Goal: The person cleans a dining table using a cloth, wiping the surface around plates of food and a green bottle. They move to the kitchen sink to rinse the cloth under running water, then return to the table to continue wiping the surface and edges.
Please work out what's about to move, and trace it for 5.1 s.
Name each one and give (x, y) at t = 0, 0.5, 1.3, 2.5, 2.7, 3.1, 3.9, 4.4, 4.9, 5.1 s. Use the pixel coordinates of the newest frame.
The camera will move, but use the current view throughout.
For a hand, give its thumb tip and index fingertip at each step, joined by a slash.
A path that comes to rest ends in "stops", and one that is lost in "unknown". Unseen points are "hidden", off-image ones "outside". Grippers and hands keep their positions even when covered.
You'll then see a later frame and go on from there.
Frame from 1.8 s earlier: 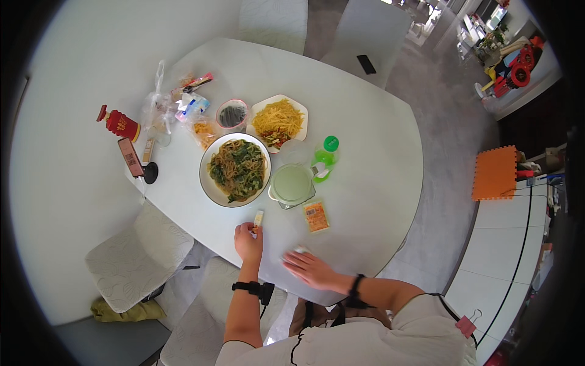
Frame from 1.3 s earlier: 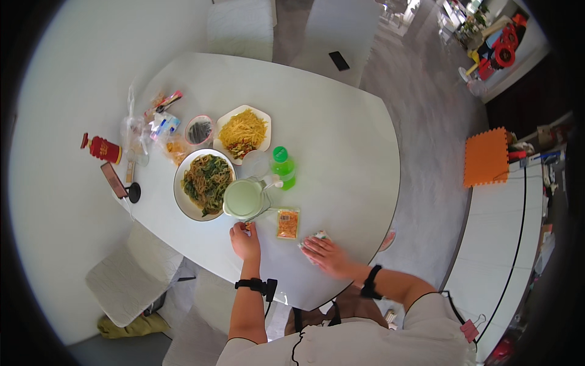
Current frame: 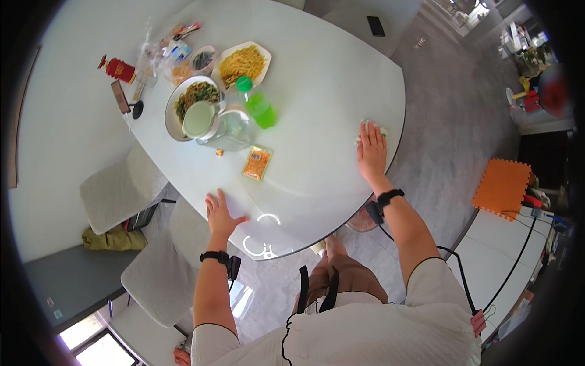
polka-dot cleaning cloth: (371, 134) (328, 215) (389, 130) (329, 61) (324, 121) (246, 210) (234, 220) (233, 206) (221, 195) (197, 176)
left hand: (246, 221)/(217, 191) (230, 268)/(225, 265) (234, 225)/(225, 237) (249, 239)/(234, 251) (252, 235)/(236, 249) (252, 231)/(243, 237) (232, 223)/(235, 224) (232, 209)/(228, 207) (228, 198)/(217, 190) (206, 182)/(197, 174)
right hand: (362, 141)/(365, 127) (330, 230)/(318, 221) (380, 139)/(386, 124) (322, 71)/(319, 56) (319, 143)/(310, 126) (256, 228)/(240, 220) (212, 191)/(198, 186) unknown

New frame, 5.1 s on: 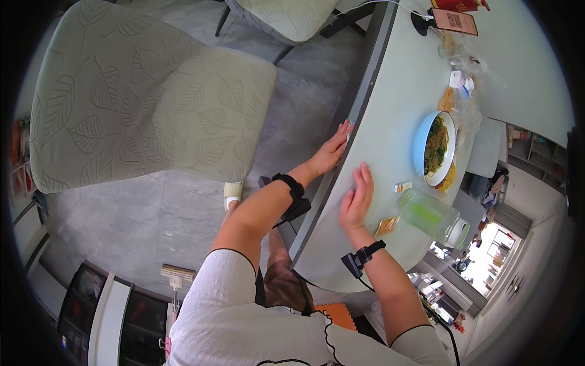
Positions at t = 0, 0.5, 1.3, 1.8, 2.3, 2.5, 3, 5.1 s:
polka-dot cleaning cloth: (348, 132) (294, 246) (302, 216) (310, 215) (338, 154) (362, 94) (347, 123) (343, 112)
left hand: (345, 150)/(351, 131) (294, 254)/(299, 239) (299, 225)/(302, 209) (306, 223)/(311, 206) (338, 169)/(344, 146) (363, 110)/(363, 88) (349, 134)/(353, 114) (343, 112)/(340, 99)
right hand: (354, 190)/(358, 170) (356, 188)/(359, 169) (358, 185)/(359, 166) (357, 185)/(359, 166) (354, 190)/(359, 170) (350, 195)/(355, 174) (350, 194)/(354, 174) (348, 199)/(353, 181)

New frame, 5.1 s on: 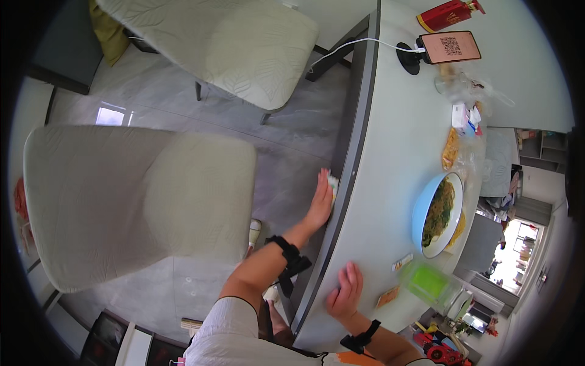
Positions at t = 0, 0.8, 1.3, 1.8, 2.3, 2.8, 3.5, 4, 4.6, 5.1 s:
polka-dot cleaning cloth: (332, 186) (353, 142) (357, 140) (331, 211) (319, 308) (308, 361) (347, 355) (345, 358) (348, 359) (389, 339)
left hand: (331, 186)/(327, 170) (349, 144)/(347, 123) (355, 142)/(353, 120) (336, 227)/(340, 203) (279, 302)/(283, 290) (304, 360)/(313, 351) (345, 358)/(343, 354) (339, 361)/(335, 357) (350, 364)/(349, 357) (341, 357)/(346, 348)
right hand: (337, 291)/(341, 274) (333, 303)/(339, 289) (331, 302)/(338, 287) (335, 291)/(339, 275) (357, 317)/(354, 318) (333, 356)/(327, 353) (348, 359)/(344, 355) (346, 365)/(345, 362) (357, 356)/(349, 350) (374, 348)/(387, 344)

